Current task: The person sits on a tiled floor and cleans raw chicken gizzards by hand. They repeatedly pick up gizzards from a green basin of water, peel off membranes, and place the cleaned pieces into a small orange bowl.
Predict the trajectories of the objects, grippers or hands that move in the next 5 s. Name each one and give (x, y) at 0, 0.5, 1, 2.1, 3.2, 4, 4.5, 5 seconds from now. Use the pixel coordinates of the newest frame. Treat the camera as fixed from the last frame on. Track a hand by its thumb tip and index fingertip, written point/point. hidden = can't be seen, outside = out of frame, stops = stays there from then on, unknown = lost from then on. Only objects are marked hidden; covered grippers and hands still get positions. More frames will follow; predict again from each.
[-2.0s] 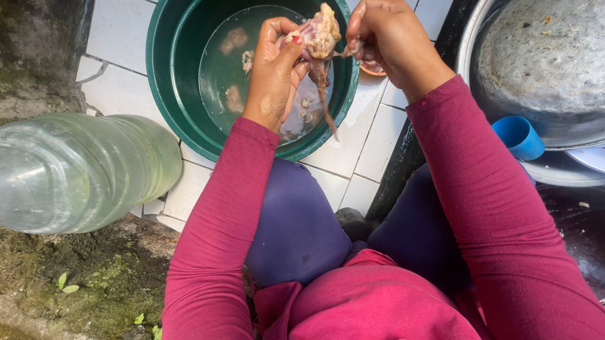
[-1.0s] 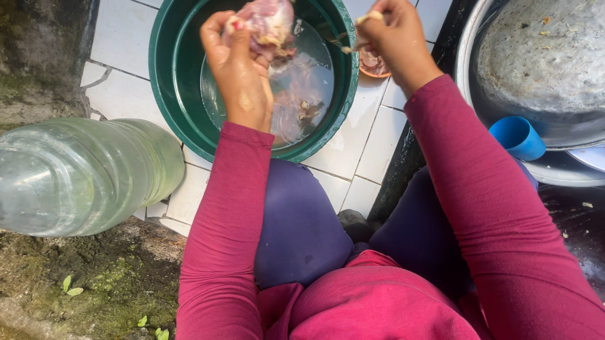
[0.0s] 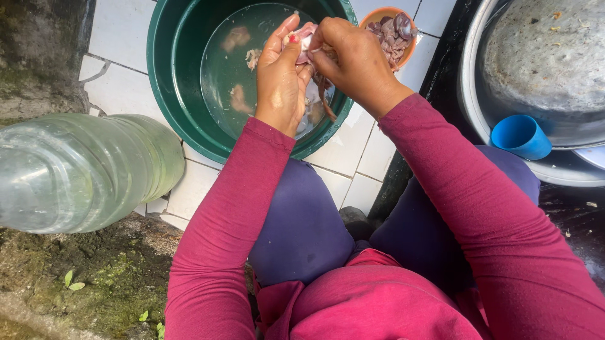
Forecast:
raw chicken gizzard: (304, 42) (296, 42) (305, 35) (263, 26) (318, 37) (348, 54) (382, 11) hidden
pale membrane and fat scraps: (374, 19) (376, 21) hidden hidden hidden (381, 31) (484, 117) (564, 185)
left hand: (292, 36)/(295, 15) (267, 33)/(271, 10) (278, 34)/(283, 10) (232, 26)/outside (290, 32)/(298, 10) (330, 31)/(341, 11) outside (473, 125)/(491, 107)
right hand: (310, 53)/(320, 43) (357, 26)/(360, 22) (314, 50)/(322, 37) (381, 30)/(385, 27) (333, 44)/(339, 44) (368, 45)/(369, 36) (447, 25)/(452, 32) (579, 184)/(572, 179)

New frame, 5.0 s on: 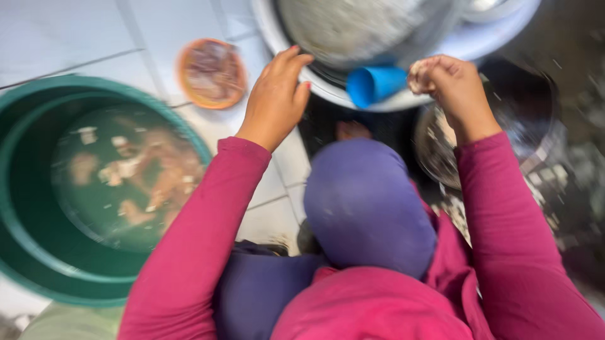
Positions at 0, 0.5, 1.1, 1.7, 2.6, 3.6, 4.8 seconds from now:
raw chicken gizzard: hidden hidden hidden hidden (114, 154) (91, 140) (79, 152)
pale membrane and fat scraps: (419, 77) (486, 113) hidden hidden hidden hidden hidden
left hand: (304, 85)/(304, 61) (399, 101)/(414, 80) (131, 141)/(128, 133) (199, 159)/(197, 147) (104, 161)/(97, 152) (76, 142)/(73, 134) (51, 146)/(65, 156)
right hand: (428, 69)/(421, 69) (470, 125)/(478, 115) (277, 62)/(277, 59) (218, 165)/(223, 155) (129, 150)/(100, 139) (123, 108)/(108, 107) unknown

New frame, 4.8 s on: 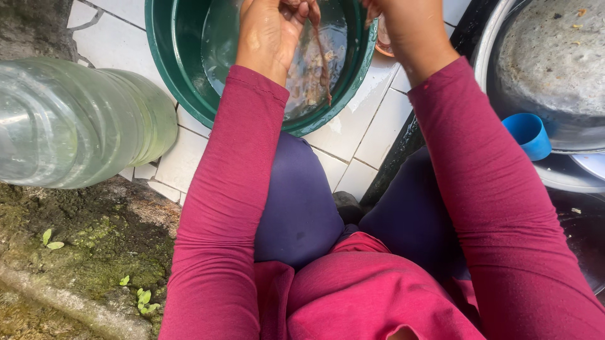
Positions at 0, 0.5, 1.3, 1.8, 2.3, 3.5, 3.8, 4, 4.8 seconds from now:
raw chicken gizzard: (297, 5) (326, 1) (341, 13) (338, 1) outside (336, 7) outside stops
left hand: outside outside outside outside outside (324, 1)/outside outside outside outside

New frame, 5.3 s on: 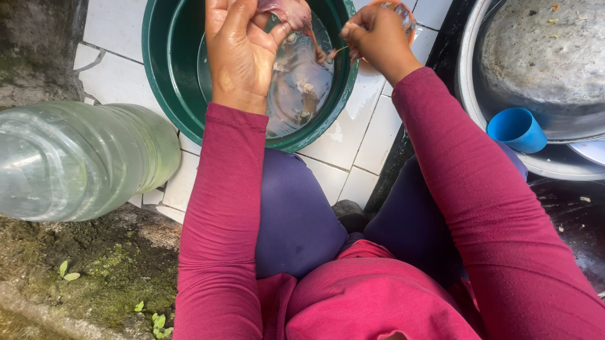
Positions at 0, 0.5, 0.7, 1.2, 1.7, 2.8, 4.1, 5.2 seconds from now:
raw chicken gizzard: (286, 11) outside outside hidden hidden hidden hidden hidden
raw chicken gizzard: hidden hidden hidden hidden hidden (286, 85) (289, 42) (287, 43)
pale membrane and fat scraps: (348, 34) (485, 57) (542, 154) (561, 220) hidden hidden hidden hidden
left hand: outside outside outside (506, 89)/(536, 77) (340, 41)/(346, 36) (281, 77)/(286, 66) (284, 40)/(279, 26) (294, 46)/(287, 28)
right hand: (347, 29)/(349, 31) (491, 50)/(488, 47) (549, 142)/(546, 139) (552, 223)/(565, 215) (452, 89)/(448, 86) (354, 57)/(347, 57) (304, 54)/(305, 55) (292, 59)/(298, 40)

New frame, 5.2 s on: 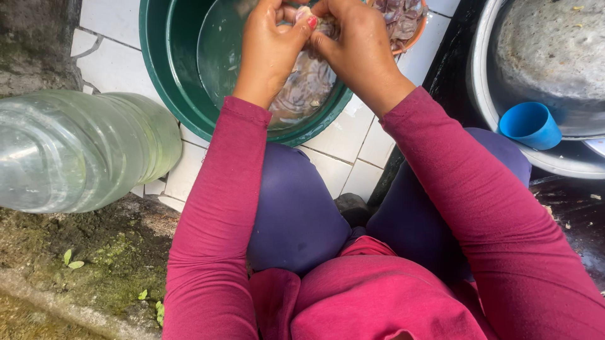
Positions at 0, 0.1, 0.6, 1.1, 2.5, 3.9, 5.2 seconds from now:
raw chicken gizzard: (304, 17) (304, 21) (316, 30) (291, 23) (294, 3) (315, 27) outside
left hand: (311, 21)/outside (312, 19)/(308, 4) (316, 38)/(310, 4) (281, 26)/outside (298, 10)/outside (314, 29)/outside outside
right hand: (310, 35)/(318, 14) (314, 34)/(317, 17) (326, 22)/(324, 19) (372, 6)/(380, 4) (346, 16)/(348, 13) outside (353, 19)/(358, 17)

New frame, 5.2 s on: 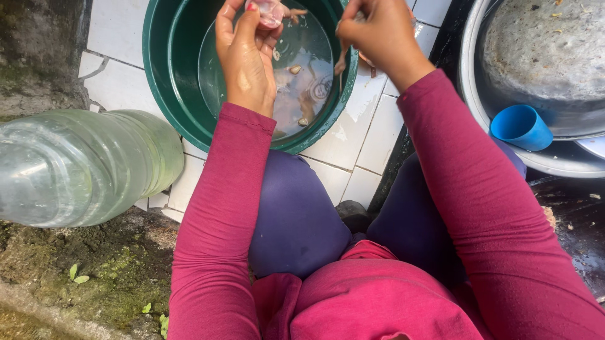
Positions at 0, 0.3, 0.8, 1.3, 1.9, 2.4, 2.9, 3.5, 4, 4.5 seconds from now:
raw chicken gizzard: (268, 13) (281, 18) (300, 10) (282, 14) outside (433, 32) hidden hidden hidden hidden
pale membrane and fat scraps: (342, 52) (345, 23) (331, 17) (352, 38) (417, 10) (597, 183) (563, 242) hidden hidden hidden
left hand: (252, 14)/outside (259, 15)/outside (300, 21)/(291, 0) (280, 10)/outside outside (430, 30)/(441, 9) (511, 122)/(550, 116) (289, 56)/(294, 51) (298, 106)/(306, 97) (294, 67)/(298, 65)
right hand: (342, 29)/(346, 27) (359, 10)/(356, 7) (309, 24)/(314, 12) (338, 26)/(341, 20) (401, 16)/(405, 10) (594, 179)/(602, 177) (532, 229)/(546, 222) (446, 96)/(444, 91) (323, 120)/(326, 121) (305, 83)/(302, 65)

